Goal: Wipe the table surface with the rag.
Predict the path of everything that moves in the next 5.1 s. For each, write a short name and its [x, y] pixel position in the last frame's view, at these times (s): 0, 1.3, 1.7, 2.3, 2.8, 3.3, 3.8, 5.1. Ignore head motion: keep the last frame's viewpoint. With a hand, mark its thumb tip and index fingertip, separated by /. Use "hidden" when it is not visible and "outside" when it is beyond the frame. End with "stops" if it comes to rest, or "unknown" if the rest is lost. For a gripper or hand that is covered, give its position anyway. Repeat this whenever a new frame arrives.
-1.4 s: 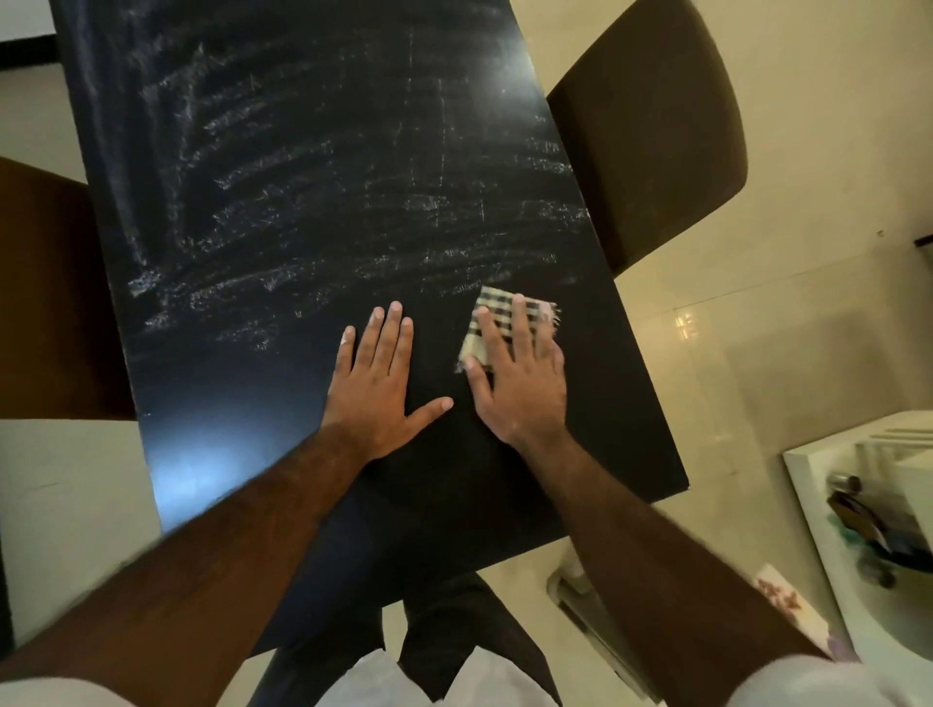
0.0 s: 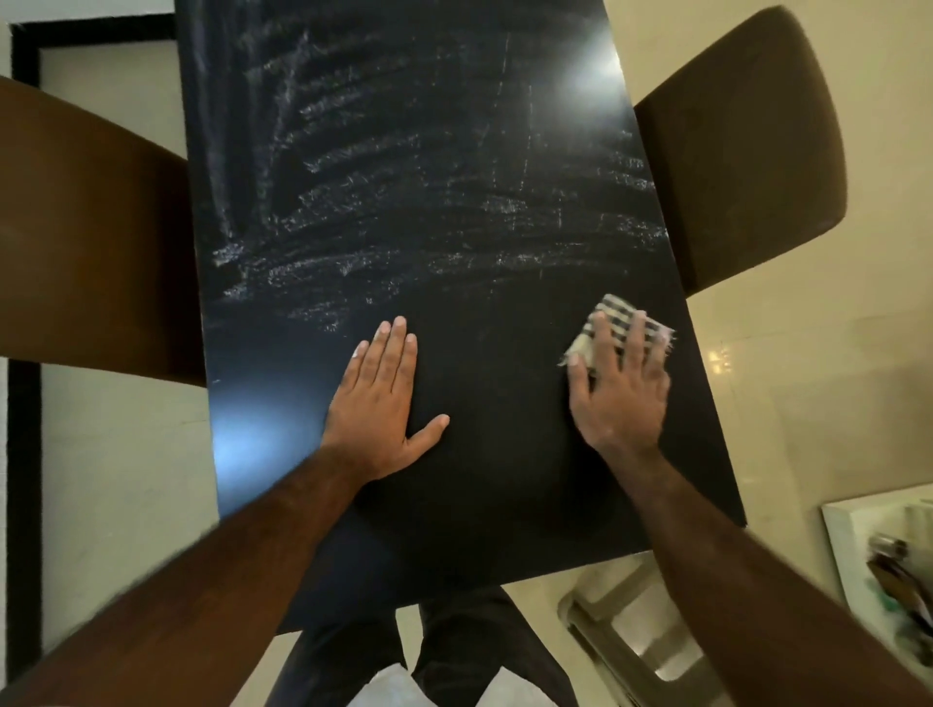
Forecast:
checkered rag: [618, 344] [431, 361] [292, 345] [253, 324] [218, 315] [335, 286] [406, 264] [588, 255]
left hand: [443, 411]/[405, 333] [309, 438]/[255, 351] [300, 443]/[222, 350] [260, 447]/[187, 326] [284, 350]/[241, 286] [383, 326]/[362, 265] [455, 294]/[430, 240] [616, 290]/[616, 240]
right hand: [570, 361]/[603, 315] [389, 385]/[437, 338] [254, 384]/[280, 322] [213, 362]/[240, 303] [372, 350]/[417, 308] [430, 336]/[477, 297] [503, 325]/[554, 290] [615, 313]/[659, 277]

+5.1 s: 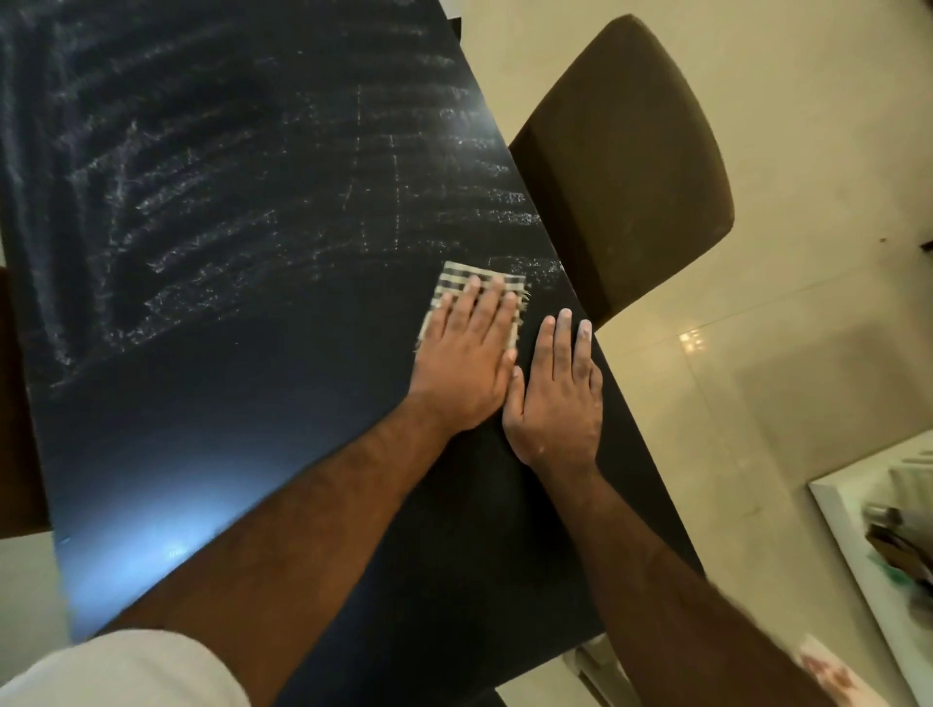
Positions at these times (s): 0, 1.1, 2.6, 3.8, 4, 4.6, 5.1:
checkered rag: [474, 311] [479, 264] outside outside outside outside outside
left hand: [509, 344]/[501, 288] [510, 298]/[505, 247] outside outside outside outside outside
right hand: [517, 367]/[557, 318] [538, 360]/[585, 313] outside/[11, 627] outside outside outside outside

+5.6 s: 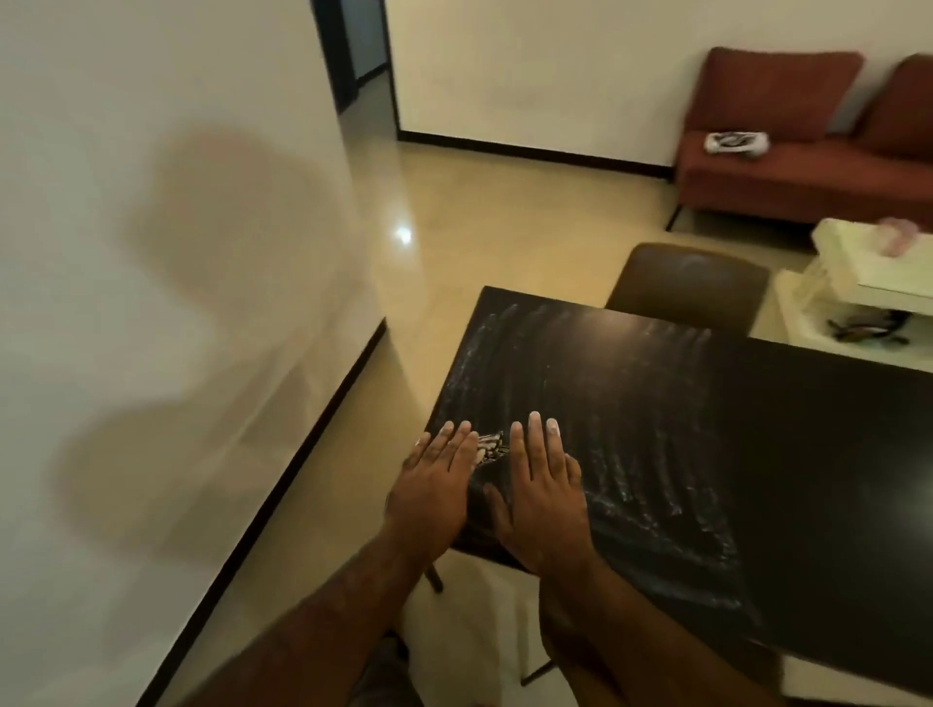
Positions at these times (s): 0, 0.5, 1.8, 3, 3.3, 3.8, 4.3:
checkered rag: [485, 449] [556, 436] [756, 574] [742, 556] [655, 525] [655, 510] [677, 528]
left hand: [474, 480]/[471, 438] [536, 446]/[568, 415] [623, 542]/[644, 472] [602, 546]/[642, 475] [598, 546]/[641, 472] [558, 524]/[602, 448] [539, 509]/[601, 446]
right hand: [488, 483]/[523, 429] [531, 457]/[587, 419] [731, 547]/[779, 551] [718, 530]/[765, 537] [627, 508]/[663, 493] [630, 489]/[669, 480] [654, 508]/[697, 510]

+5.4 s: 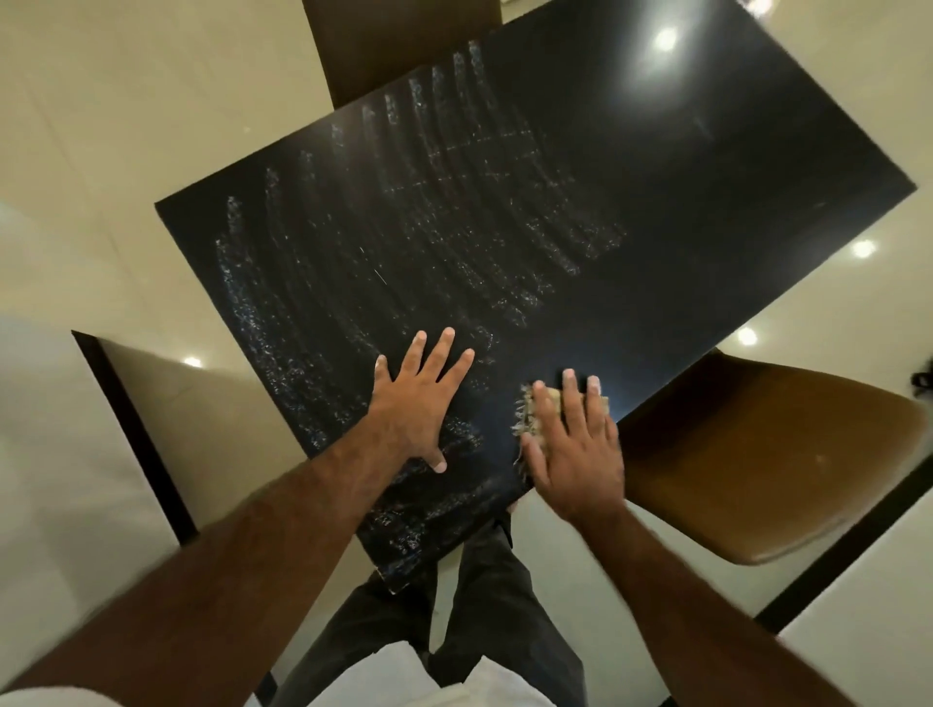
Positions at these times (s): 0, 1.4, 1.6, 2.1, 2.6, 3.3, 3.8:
checkered rag: [561, 426] [481, 378] [486, 415] [459, 408] [383, 449] [355, 465] [354, 505]
left hand: [445, 469]/[465, 343] [518, 397]/[498, 347] [520, 438]/[506, 385] [499, 422]/[475, 371] [426, 453]/[389, 408] [397, 466]/[360, 424] [397, 510]/[358, 465]
right hand: [528, 433]/[548, 381] [537, 383]/[551, 335] [539, 380]/[552, 333] [529, 383]/[543, 335] stops

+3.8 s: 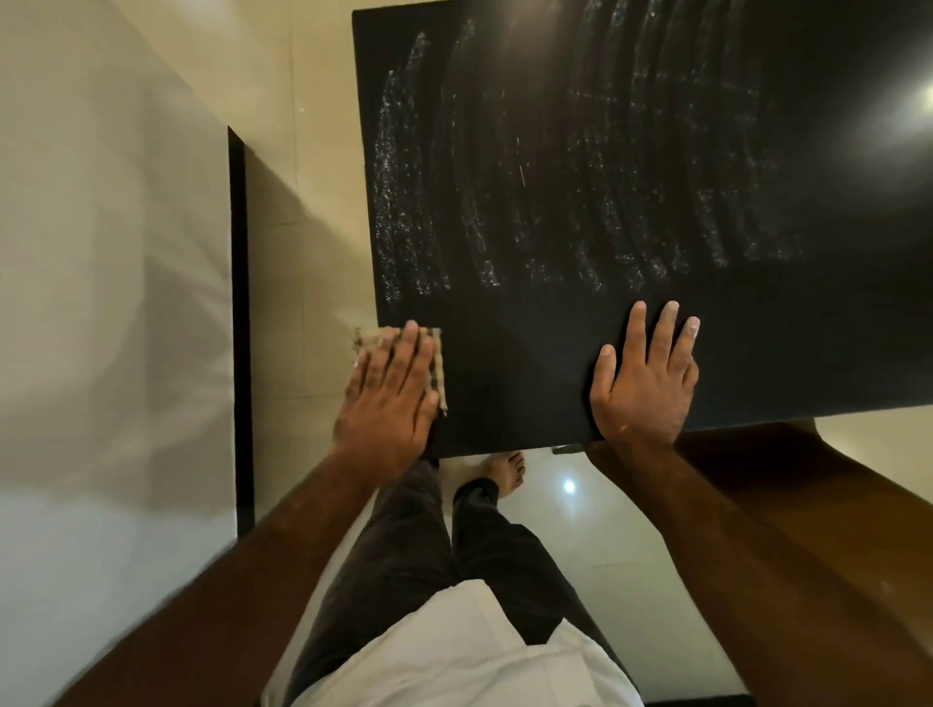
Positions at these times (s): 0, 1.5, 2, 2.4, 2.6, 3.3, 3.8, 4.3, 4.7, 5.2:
checkered rag: [398, 369] [560, 323] [673, 287] [677, 311] [738, 275] [777, 233] [821, 247] [740, 243] [769, 155] [792, 215]
left hand: [432, 395]/[418, 337] [524, 315]/[521, 266] [578, 299]/[569, 238] [577, 292]/[576, 234] [580, 291]/[576, 234] [644, 259]/[650, 203] [657, 246]/[660, 190] [646, 237]/[656, 182] [638, 208]/[644, 155] [639, 207]/[645, 153]
right hand: [614, 345]/[653, 306] [559, 333]/[605, 287] [648, 291]/[692, 258] [649, 320]/[685, 280] [711, 276]/[755, 247] [750, 234]/[790, 215] [793, 246]/[835, 224] [709, 252]/[750, 212] [741, 156]/[776, 130] [763, 218]/[801, 192]

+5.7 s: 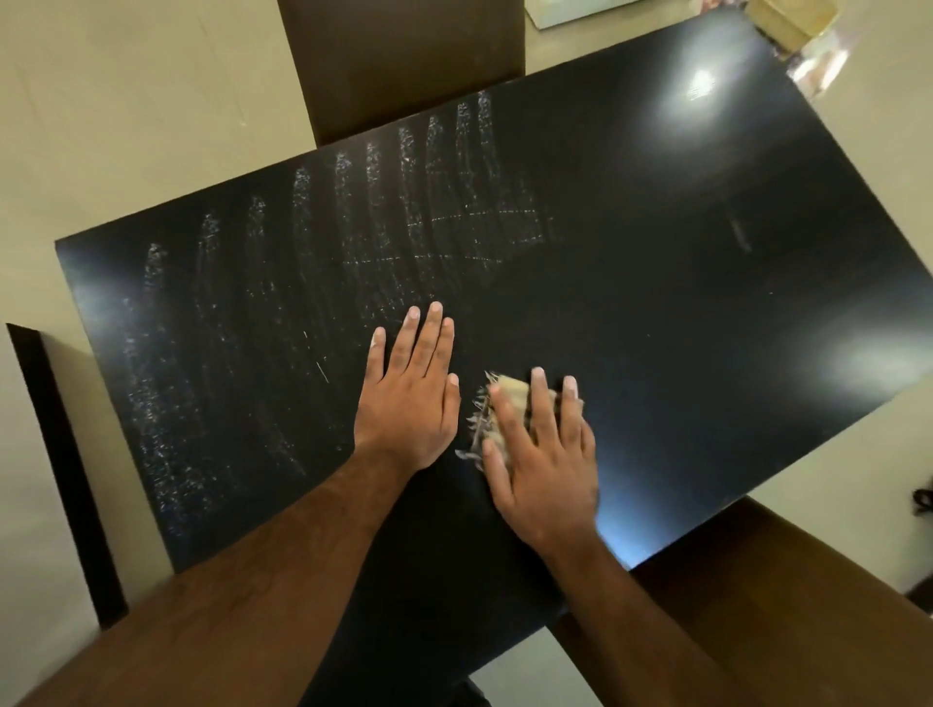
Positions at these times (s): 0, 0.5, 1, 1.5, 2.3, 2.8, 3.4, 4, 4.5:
checkered rag: [518, 420] [509, 274] [580, 255] [527, 344] [435, 415] [430, 460] [309, 564] [306, 523] [381, 459]
left hand: [450, 373]/[440, 316] [445, 369]/[428, 313] [440, 362]/[418, 309] [436, 349]/[420, 292] [389, 356]/[378, 306] [479, 485]/[470, 417] [366, 587]/[345, 516] [348, 541]/[332, 474] [417, 492]/[422, 427]
right hand: [496, 443]/[510, 385] [484, 290]/[503, 248] [557, 266]/[580, 232] [506, 363]/[520, 311] [401, 443]/[413, 382] [480, 529]/[498, 464] [438, 564]/[469, 487] [448, 530]/[500, 465] [467, 515]/[519, 463]

